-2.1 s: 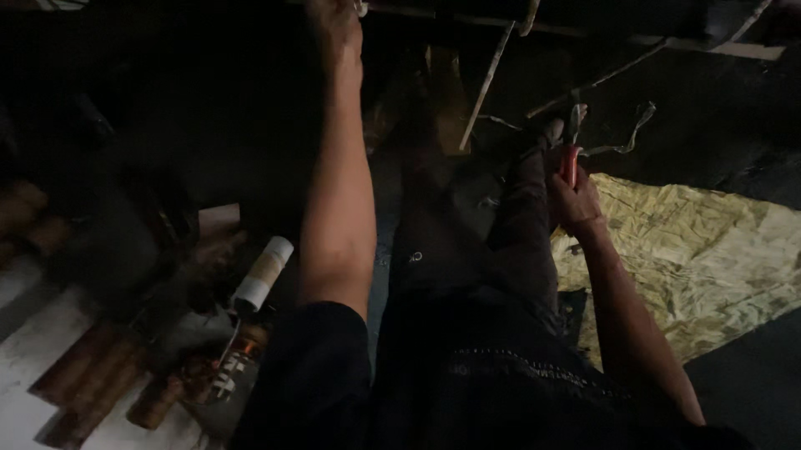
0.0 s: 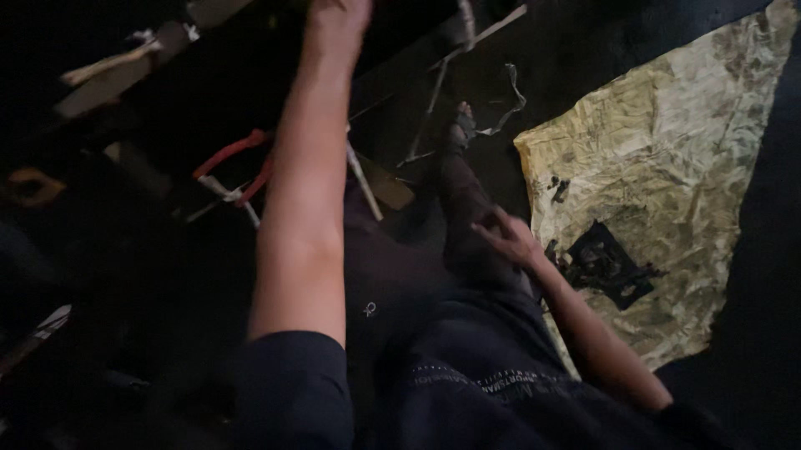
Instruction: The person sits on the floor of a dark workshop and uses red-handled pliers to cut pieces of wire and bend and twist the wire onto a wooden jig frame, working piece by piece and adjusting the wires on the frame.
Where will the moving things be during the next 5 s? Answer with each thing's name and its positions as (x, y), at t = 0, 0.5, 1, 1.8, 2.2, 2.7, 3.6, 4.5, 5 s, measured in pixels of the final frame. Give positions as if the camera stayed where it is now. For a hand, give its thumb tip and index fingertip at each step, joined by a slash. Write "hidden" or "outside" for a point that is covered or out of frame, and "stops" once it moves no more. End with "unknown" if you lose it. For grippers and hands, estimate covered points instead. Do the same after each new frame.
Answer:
long red-handled wire cutters: hidden hidden hidden outside outside outside outside (380, 26) (379, 32)
right hand: (477, 230)/(489, 217) (579, 221)/(578, 223) (603, 142)/(601, 143) (609, 75)/(612, 78) outside outside outside outside outside

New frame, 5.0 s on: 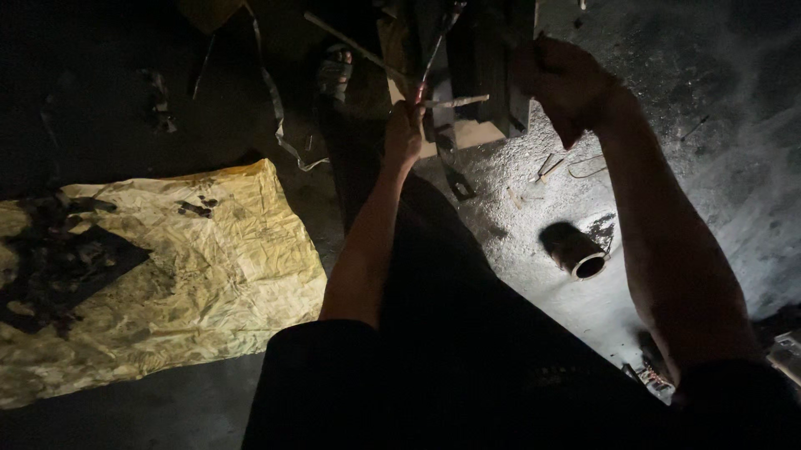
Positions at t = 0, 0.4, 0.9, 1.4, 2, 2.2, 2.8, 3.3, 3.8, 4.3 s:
long red-handled wire cutters: (441, 50) (441, 53) (464, 48) (459, 52) (463, 63) (460, 66) (458, 53) (470, 57) (467, 54) (504, 93)
left hand: (422, 100)/(417, 104) (424, 108)/(416, 105) (450, 117)/(441, 88) (448, 137)/(435, 103) (453, 132)/(443, 104) (459, 138)/(458, 119) (455, 102)/(465, 110) (468, 105)/(482, 134) (461, 103)/(478, 134) (519, 161)/(522, 177)
right hand: (513, 65)/(518, 76) (518, 68)/(529, 68) (563, 62)/(589, 44) (569, 79)/(608, 53) (502, 102)/(547, 78) (465, 110)/(487, 112) (481, 110)/(483, 70) (457, 100)/(465, 69) (459, 100)/(470, 72) (472, 97)/(478, 89)

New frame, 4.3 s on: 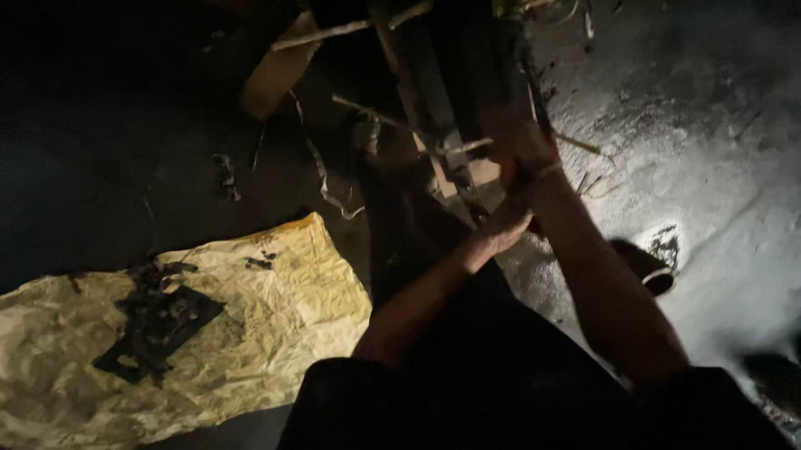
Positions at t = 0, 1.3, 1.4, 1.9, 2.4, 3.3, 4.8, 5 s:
long red-handled wire cutters: (513, 131) (530, 253) (531, 254) (510, 213) (503, 200) (501, 204) (503, 197) (505, 196)
left hand: (537, 191)/(544, 205) (464, 126)/(454, 123) (462, 121)/(455, 122) (495, 240)/(466, 208) (486, 196)/(485, 186) (484, 205)/(481, 201) (469, 210)/(468, 184) (466, 212)/(464, 185)
right hand: (483, 139)/(490, 131) (523, 302)/(530, 298) (524, 305)/(532, 298) (528, 274)/(526, 269) (534, 250)/(536, 267) (531, 254)/(532, 270) (521, 250)/(534, 268) (525, 249)/(526, 264)

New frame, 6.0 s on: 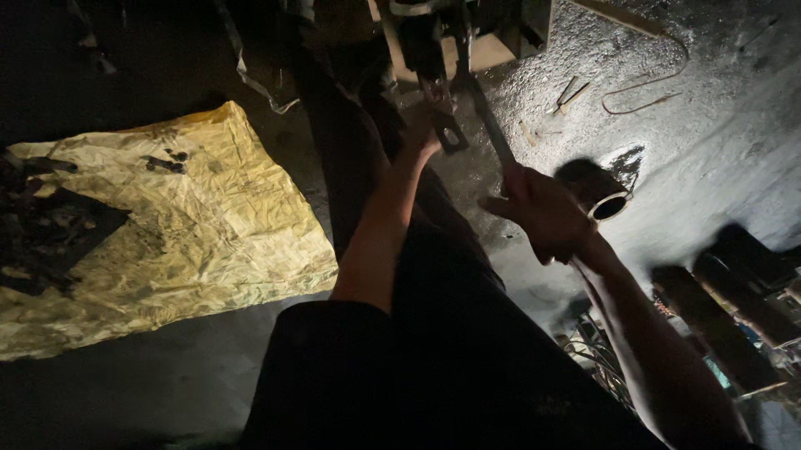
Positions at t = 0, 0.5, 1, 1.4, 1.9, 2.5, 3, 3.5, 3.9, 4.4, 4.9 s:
long red-handled wire cutters: (478, 100) (478, 103) (481, 103) (480, 102) (474, 108) (466, 108) (462, 109) (455, 107) (458, 102) (474, 162) (498, 189)
left hand: (451, 104)/(452, 94) (454, 113)/(453, 103) (455, 113)/(452, 95) (462, 111)/(458, 95) (477, 125)/(458, 105) (473, 123)/(467, 125) (469, 129)/(458, 119) (485, 157)/(490, 155) (438, 168)/(434, 164) outside outside
right hand: (482, 199)/(505, 193) (483, 208)/(509, 207) (484, 203)/(511, 204) (483, 200)/(511, 201) (478, 216)/(495, 196) (468, 221)/(485, 193) (461, 211)/(480, 170) (455, 177)/(474, 158) (451, 191)/(470, 152) (457, 226)/(478, 188) (483, 238)/(501, 213)

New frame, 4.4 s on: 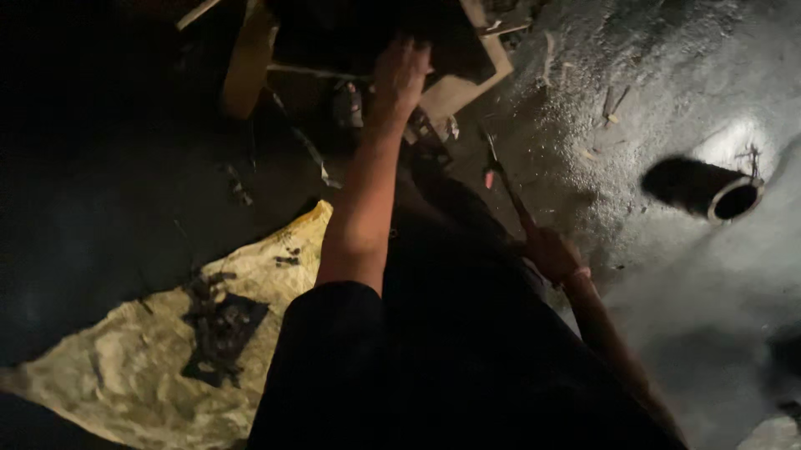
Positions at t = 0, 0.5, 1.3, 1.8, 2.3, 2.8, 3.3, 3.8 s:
long red-handled wire cutters: (507, 185) (539, 202) (495, 73) (494, 48) (495, 43) (490, 55) (485, 55) (425, 136)
left hand: (432, 54)/(426, 31) (418, 49)/(410, 55) (437, 76)/(436, 70) (439, 102)/(431, 107) (412, 106)/(410, 111) (383, 98)/(378, 111) outside outside
right hand: (509, 246)/(520, 207) (539, 252)/(553, 224) (494, 112)/(504, 134) (491, 77)/(504, 92) (501, 88)/(515, 57) (492, 102)/(506, 70) (484, 105)/(496, 74) (426, 167)/(438, 161)

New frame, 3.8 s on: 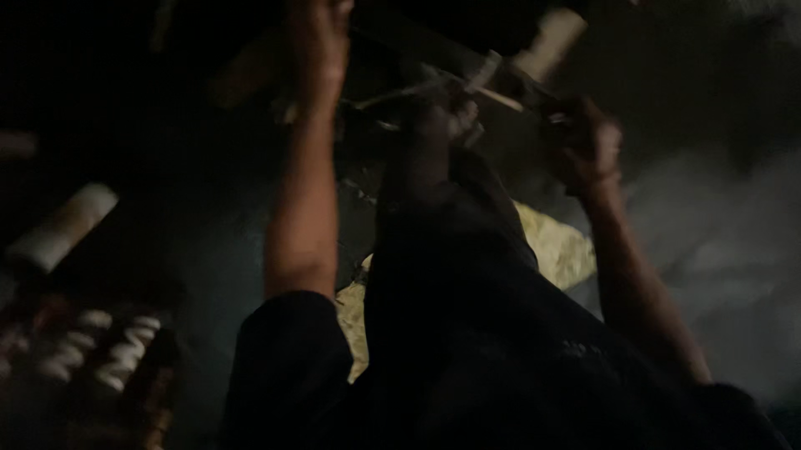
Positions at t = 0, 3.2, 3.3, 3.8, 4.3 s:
left hand: outside (473, 47)/(473, 36) (475, 49)/(477, 40) (484, 43)/(474, 60) (472, 18)/(459, 26)
right hand: (546, 126)/(557, 110) (511, 230)/(515, 231) (510, 229)/(514, 231) (515, 226)/(519, 228) (509, 222)/(511, 222)

